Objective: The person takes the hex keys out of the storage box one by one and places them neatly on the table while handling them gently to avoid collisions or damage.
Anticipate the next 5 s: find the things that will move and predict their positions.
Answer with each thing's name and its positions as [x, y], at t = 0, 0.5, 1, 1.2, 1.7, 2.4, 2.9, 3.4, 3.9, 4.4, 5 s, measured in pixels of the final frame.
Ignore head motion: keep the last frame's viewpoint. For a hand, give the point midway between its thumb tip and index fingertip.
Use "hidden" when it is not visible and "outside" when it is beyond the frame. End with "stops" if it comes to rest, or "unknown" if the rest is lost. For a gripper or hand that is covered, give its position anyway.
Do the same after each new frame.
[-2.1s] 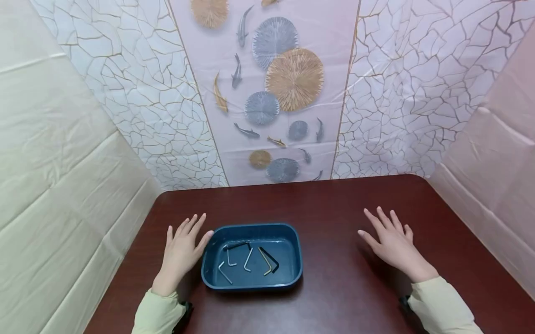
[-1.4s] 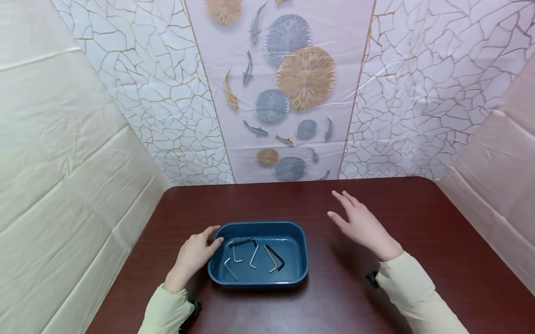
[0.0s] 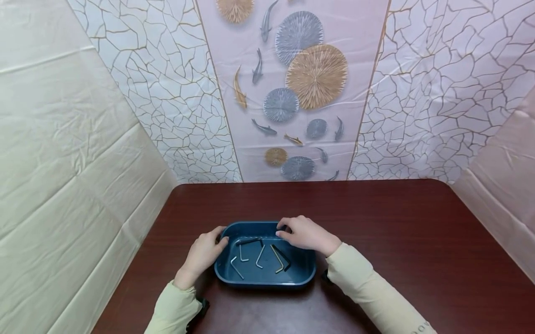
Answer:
black hex key: [283, 256] [283, 256] [283, 256] [283, 258] [282, 258] [279, 258] [278, 254] [276, 251] [276, 250] [276, 245] [286, 233]
right hand: [282, 231] [280, 241] [281, 246] [281, 247] [281, 247] [284, 250] [281, 248] [276, 244] [275, 242] [276, 235] [283, 221]

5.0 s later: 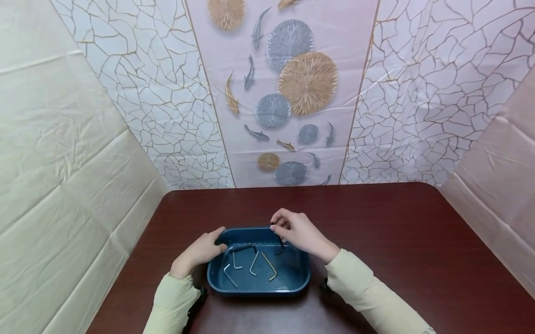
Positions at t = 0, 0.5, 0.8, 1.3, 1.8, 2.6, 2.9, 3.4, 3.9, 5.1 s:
black hex key: [279, 238] [300, 225] [314, 224] [323, 230] [325, 237] [329, 237] stops
right hand: [277, 226] [301, 210] [316, 208] [325, 216] [326, 224] [330, 224] [330, 224] [330, 225] [331, 225] [335, 228]

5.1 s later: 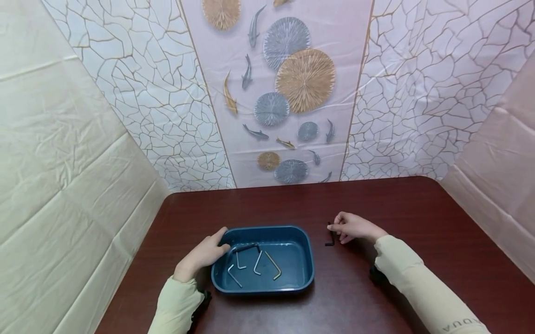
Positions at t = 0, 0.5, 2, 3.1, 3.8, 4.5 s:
silver hex key: [257, 263] [257, 263] [257, 263] [251, 270] [248, 274] [247, 268]
right hand: [337, 225] [315, 210] [256, 253] [260, 265] stops

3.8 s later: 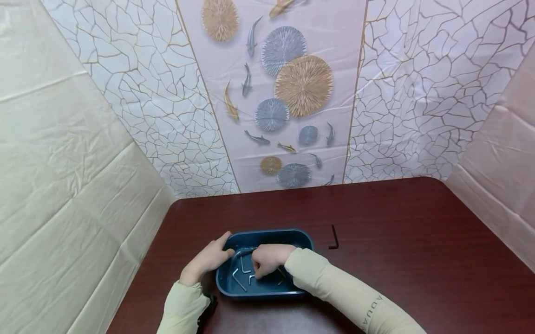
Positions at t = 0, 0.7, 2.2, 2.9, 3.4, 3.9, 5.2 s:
silver hex key: [252, 277] [251, 271] [257, 251] [277, 234] [297, 222] [328, 216] [350, 227]
right hand: [264, 275] [263, 271] [260, 249] [275, 231] [296, 216] [328, 207] [353, 226]

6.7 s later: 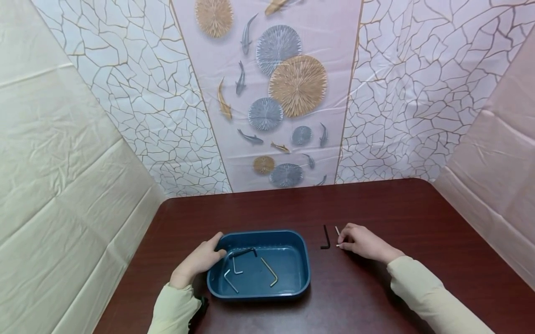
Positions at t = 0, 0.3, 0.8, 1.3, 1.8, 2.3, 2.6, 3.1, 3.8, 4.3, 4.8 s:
right hand: [344, 244] [343, 244] [343, 244] [344, 241] [340, 226] [315, 228] [299, 233] [282, 242] [279, 260] [276, 266] [271, 272]

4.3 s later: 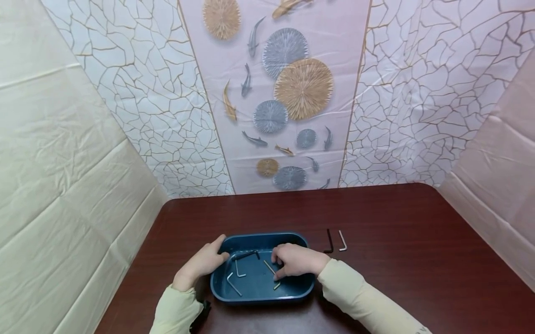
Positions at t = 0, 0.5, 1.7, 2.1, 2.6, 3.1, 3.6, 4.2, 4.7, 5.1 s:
gold hex key: [273, 273] [270, 274] [268, 280] [266, 277] [263, 272] [263, 259] [272, 238] [302, 228] [329, 221] [348, 224]
right hand: [279, 269] [274, 275] [277, 278] [276, 276] [272, 273] [271, 259] [278, 240] [302, 222] [333, 218] [351, 221]

